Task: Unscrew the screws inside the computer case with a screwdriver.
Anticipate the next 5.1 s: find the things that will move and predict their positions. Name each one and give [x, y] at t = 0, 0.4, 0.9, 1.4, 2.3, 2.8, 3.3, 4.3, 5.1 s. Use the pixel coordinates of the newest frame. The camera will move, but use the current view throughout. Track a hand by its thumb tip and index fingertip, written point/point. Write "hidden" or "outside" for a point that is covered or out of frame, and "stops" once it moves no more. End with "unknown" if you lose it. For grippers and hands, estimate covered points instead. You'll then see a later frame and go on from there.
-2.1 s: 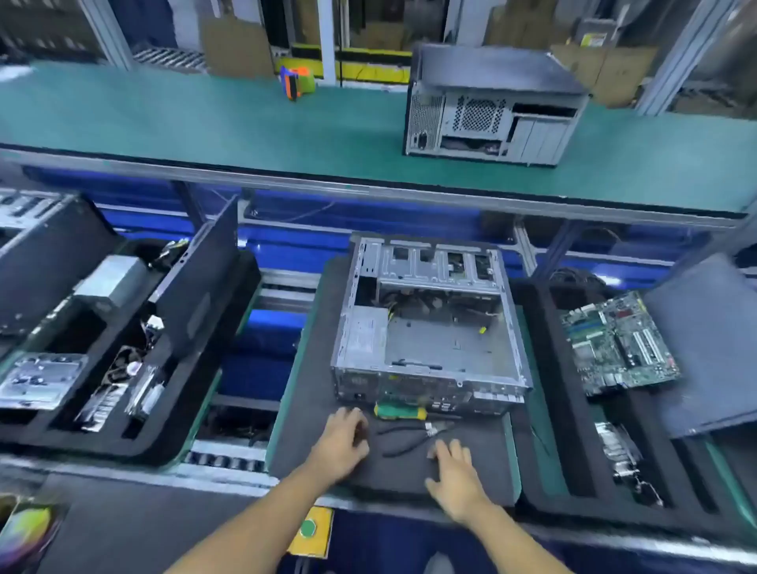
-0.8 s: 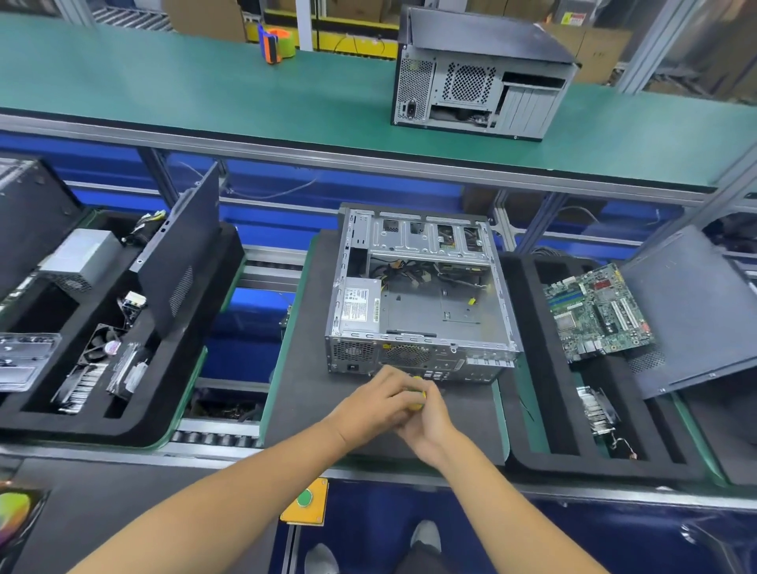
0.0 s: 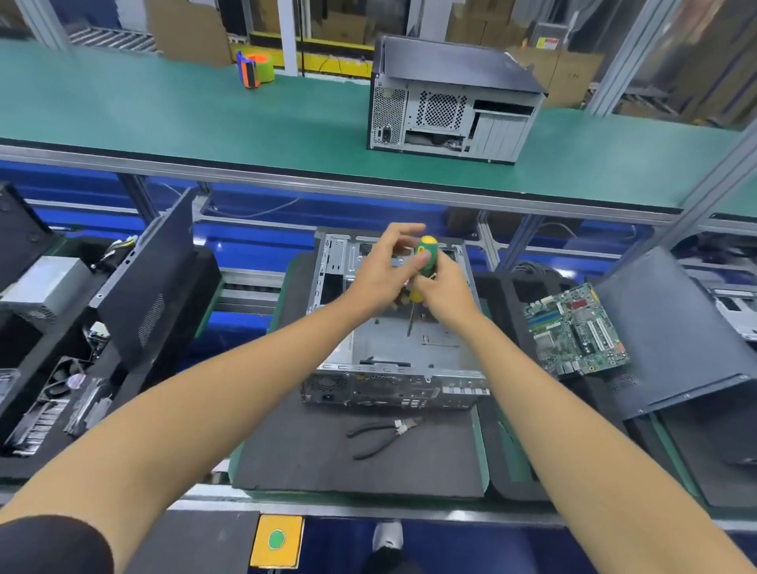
green and yellow screwdriver: [419, 284] [442, 235] [424, 219] [422, 225] stops
left hand: [425, 255]/[421, 233] [415, 263]/[413, 255] [416, 250]/[415, 251] [414, 253]/[414, 256] stops
right hand: [411, 275]/[408, 259] [445, 228]/[450, 226] [421, 210]/[427, 206] [418, 210]/[423, 213] [418, 207]/[422, 204] [418, 209]/[424, 205] [425, 221]/[418, 216] [424, 207]/[428, 208] [414, 204]/[426, 206]

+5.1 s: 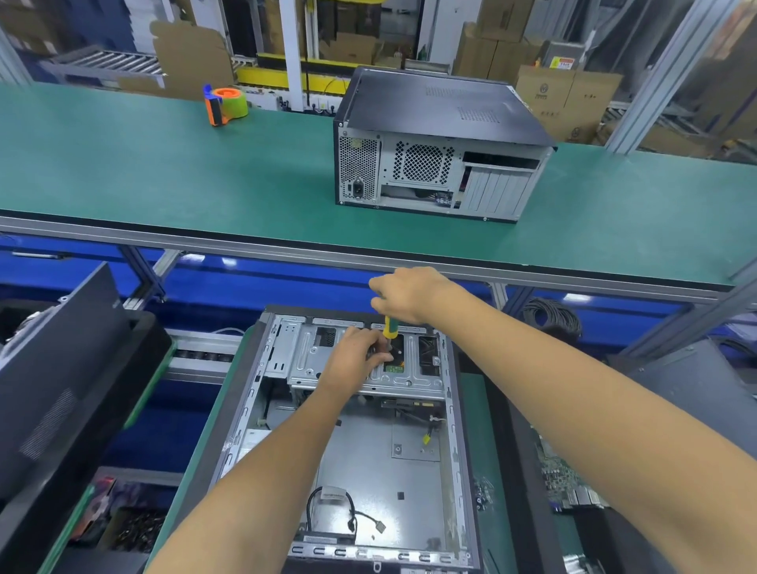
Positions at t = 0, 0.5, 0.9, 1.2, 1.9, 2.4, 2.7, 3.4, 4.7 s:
right hand: [376, 296]/[392, 299] [380, 296]/[395, 296] [372, 302]/[389, 302] [382, 316]/[376, 320] [387, 308]/[387, 315] [393, 305]/[383, 310] [385, 298]/[386, 301] [380, 301]/[378, 300] [396, 310]/[382, 307]

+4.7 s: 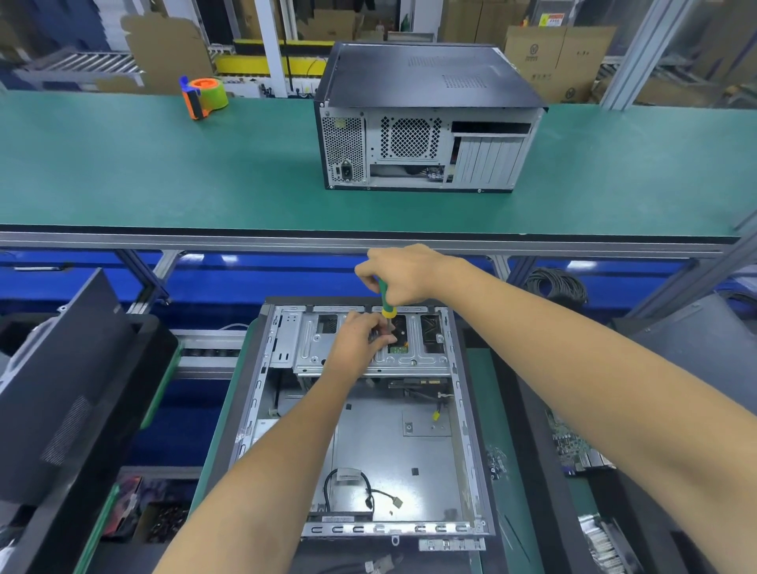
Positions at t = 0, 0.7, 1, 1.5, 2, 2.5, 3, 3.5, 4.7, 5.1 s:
green and yellow screwdriver: [388, 309] [393, 302] [391, 294] [403, 308] [391, 322] [392, 322] [392, 325] [387, 330] stops
left hand: [394, 339]/[389, 333] [393, 335]/[382, 319] [383, 327]/[370, 310] [339, 311]/[346, 301] [387, 350]/[385, 349] [389, 348]/[386, 348] [389, 349]/[387, 350] [389, 360]/[385, 356] stops
right hand: [394, 291]/[379, 289] [404, 280]/[389, 280] [400, 276]/[388, 271] [414, 284]/[401, 282] [400, 294]/[391, 294] [400, 296]/[391, 294] [399, 296]/[390, 296] [387, 314]/[382, 310] [387, 313]/[388, 307] [398, 312]/[385, 325]

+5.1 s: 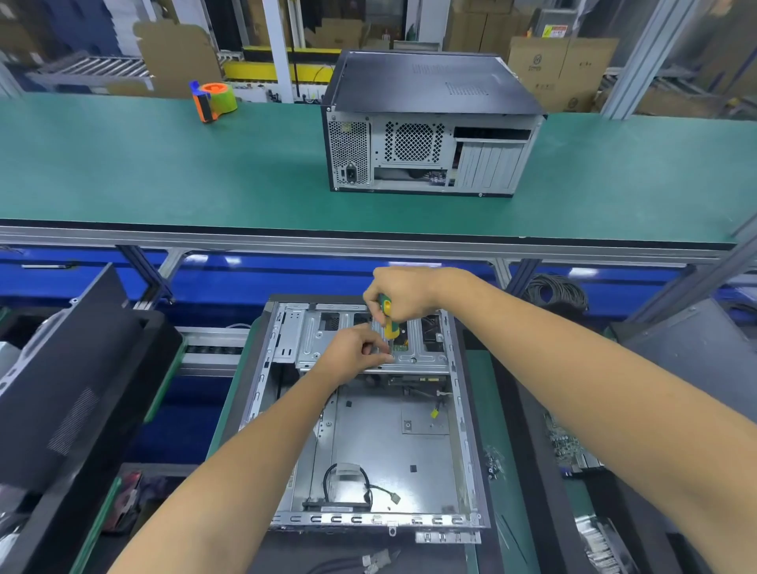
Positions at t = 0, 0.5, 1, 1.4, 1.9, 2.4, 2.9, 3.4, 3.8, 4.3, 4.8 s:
right hand: [399, 309]/[386, 322] [406, 308]/[390, 319] [394, 324]/[386, 333] [383, 305]/[394, 305] [397, 316]/[394, 317] [396, 311]/[396, 314] [397, 311]/[387, 318] [389, 317]/[382, 309] [389, 322]/[386, 310] [379, 309]/[388, 303] [409, 307]/[395, 306]

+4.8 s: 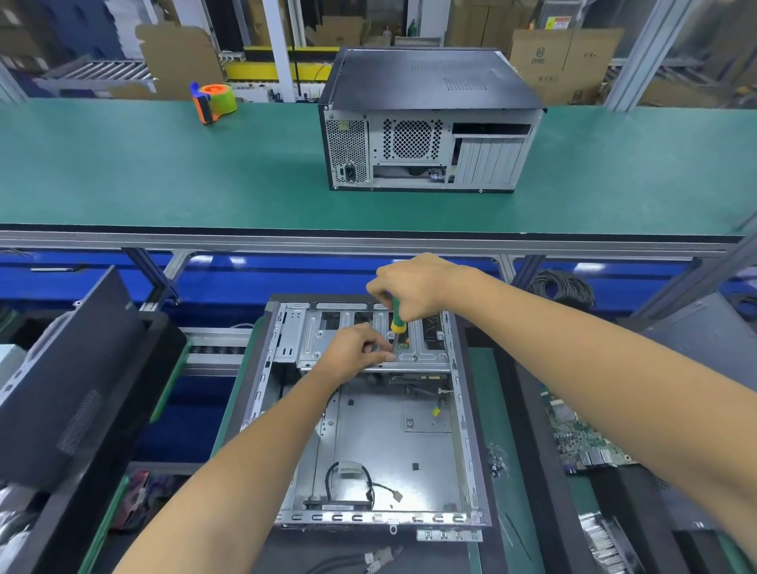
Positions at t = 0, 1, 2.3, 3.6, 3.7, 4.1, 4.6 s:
green and yellow screwdriver: [397, 323] [403, 324] [442, 297] [441, 305] stops
left hand: [394, 358]/[389, 350] [387, 342]/[381, 344] [438, 326]/[438, 325] [440, 333]/[435, 331] stops
right hand: [408, 305]/[394, 304] [409, 304]/[398, 305] [444, 279]/[446, 278] [450, 290]/[440, 290] [438, 290]/[442, 285] [451, 293]/[432, 293] [446, 292]/[441, 299]

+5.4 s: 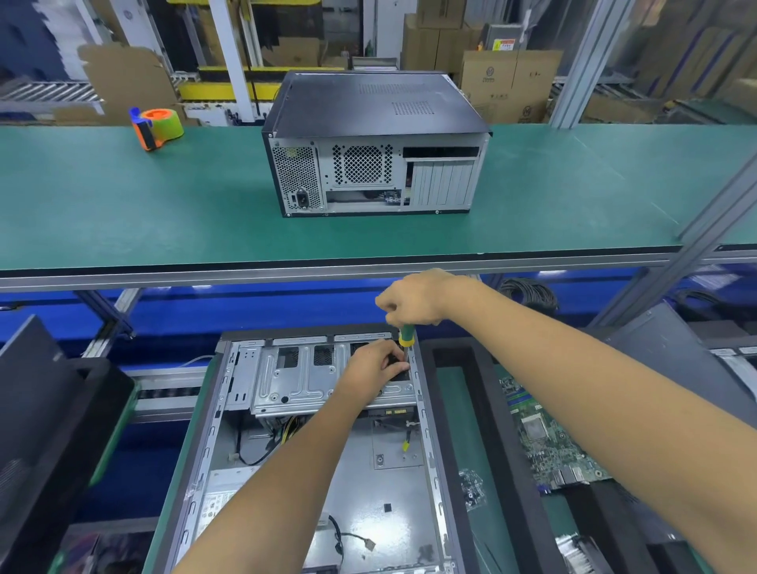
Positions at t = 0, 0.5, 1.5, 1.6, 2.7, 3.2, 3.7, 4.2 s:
right hand: [401, 313]/[407, 320] [405, 314]/[407, 322] [415, 322]/[409, 323] [416, 327]/[408, 332] [401, 331]/[390, 336] [393, 329]/[391, 326] [389, 325]/[394, 318] [393, 329]/[395, 326]

